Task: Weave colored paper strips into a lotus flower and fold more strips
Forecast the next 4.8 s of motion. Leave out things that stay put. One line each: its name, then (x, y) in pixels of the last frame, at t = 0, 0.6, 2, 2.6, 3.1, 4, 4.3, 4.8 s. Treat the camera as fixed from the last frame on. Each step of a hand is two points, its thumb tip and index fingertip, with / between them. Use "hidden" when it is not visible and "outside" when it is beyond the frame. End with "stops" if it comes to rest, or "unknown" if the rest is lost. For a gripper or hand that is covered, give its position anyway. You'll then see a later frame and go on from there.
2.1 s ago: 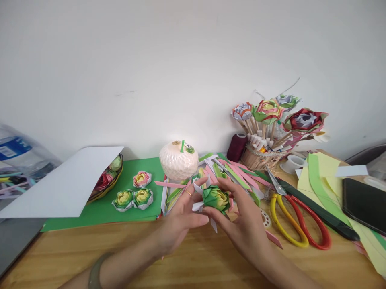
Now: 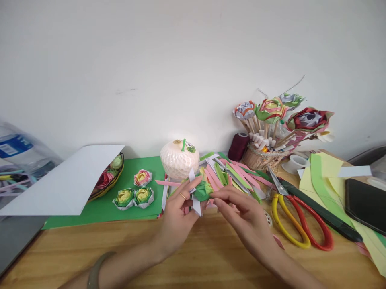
left hand: (206, 204)/(204, 178) (205, 203)/(203, 178) (203, 207)/(203, 180) (204, 207)/(202, 179) (202, 205)/(201, 178) (196, 205)/(205, 184) (199, 205)/(208, 186) (204, 208)/(207, 186)
right hand: (216, 198)/(209, 201) (213, 196)/(213, 207) (205, 204)/(211, 208) (211, 198)/(209, 208) (209, 201)/(210, 208) (212, 197)/(212, 205) (210, 201)/(213, 206) (209, 205)/(213, 213)

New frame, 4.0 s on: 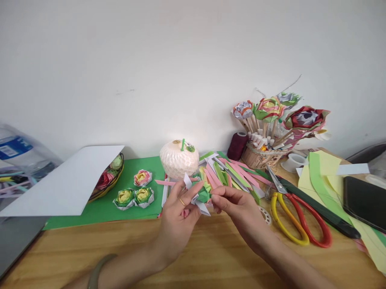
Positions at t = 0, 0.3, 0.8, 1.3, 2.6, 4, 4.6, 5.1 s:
left hand: (195, 204)/(204, 183) (198, 204)/(207, 185) (203, 206)/(206, 185) (202, 203)/(207, 184) (198, 205)/(205, 182) (197, 206)/(203, 184) (203, 199)/(197, 178) (201, 200)/(197, 177)
right hand: (211, 195)/(211, 204) (209, 199)/(212, 205) (208, 203)/(213, 211) (208, 201)/(211, 210) (208, 201)/(209, 209) (218, 199)/(213, 201) (217, 207)/(207, 190) (217, 211)/(204, 196)

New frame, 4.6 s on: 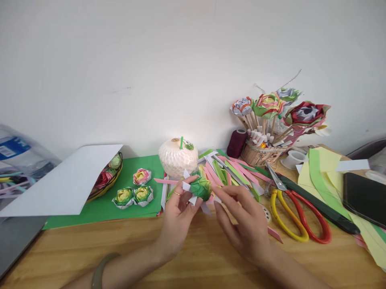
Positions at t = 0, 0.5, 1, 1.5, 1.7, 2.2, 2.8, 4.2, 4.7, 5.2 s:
left hand: (202, 197)/(196, 176) (200, 198)/(196, 175) (195, 188)/(198, 179) (194, 185)/(197, 178) (197, 187)/(199, 178) (200, 188)/(199, 180) (197, 186)/(197, 181) (198, 187)/(197, 180) stops
right hand: (217, 205)/(206, 188) (216, 208)/(203, 194) (220, 198)/(216, 193) (212, 200)/(208, 200) (214, 199)/(210, 206) (216, 196)/(212, 200) (208, 199)/(203, 207) (210, 198)/(206, 206) (208, 202)/(209, 210) (208, 199)/(204, 205)

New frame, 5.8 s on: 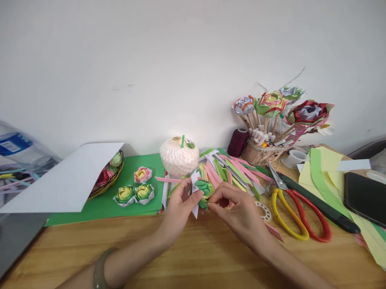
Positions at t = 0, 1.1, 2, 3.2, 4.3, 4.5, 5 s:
green and yellow paper lotus with white strip ends: (203, 193) (203, 192) (201, 185) (204, 194) stops
left hand: (204, 188)/(202, 179) (204, 188)/(202, 178) (199, 185)/(199, 179) (197, 184)/(206, 198) (206, 196)/(206, 177) (205, 195)/(204, 175) (206, 199)/(206, 178)
right hand: (209, 200)/(210, 209) (210, 199)/(207, 205) (219, 206)/(203, 194) (215, 201)/(214, 206) (218, 194)/(216, 201) (216, 195)/(215, 202) (217, 196)/(218, 205)

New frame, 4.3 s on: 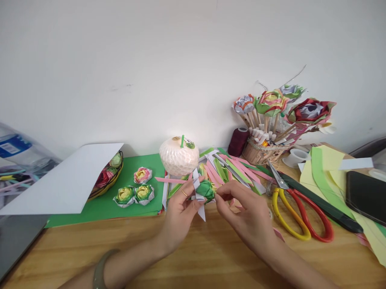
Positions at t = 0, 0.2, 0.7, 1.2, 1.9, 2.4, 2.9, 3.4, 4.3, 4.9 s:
left hand: (206, 196)/(206, 177) (205, 195)/(204, 175) (206, 199)/(206, 178) (204, 201)/(208, 182) (203, 201)/(205, 183) (200, 200)/(202, 183) (200, 203)/(204, 185) (199, 203)/(201, 185) (201, 204)/(205, 186) (200, 200)/(205, 183)
right hand: (218, 194)/(216, 201) (216, 195)/(215, 202) (217, 196)/(219, 206) (221, 197)/(216, 202) (218, 196)/(214, 204) (216, 198)/(214, 210) (217, 197)/(216, 208) (213, 200)/(213, 209) (213, 202)/(215, 210) (212, 199)/(211, 209)

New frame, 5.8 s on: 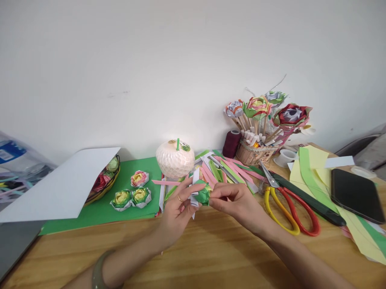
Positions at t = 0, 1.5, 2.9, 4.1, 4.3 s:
green and yellow paper lotus with white strip ends: (203, 195) (203, 196) (201, 193) (194, 184) (194, 184)
left hand: (196, 203)/(202, 186) (196, 202)/(202, 185) (200, 200)/(202, 183) (191, 186)/(190, 173) (190, 186)/(190, 172)
right hand: (207, 200)/(208, 208) (207, 201)/(211, 208) (207, 198)/(210, 204) (208, 201)/(196, 187) (208, 201)/(197, 188)

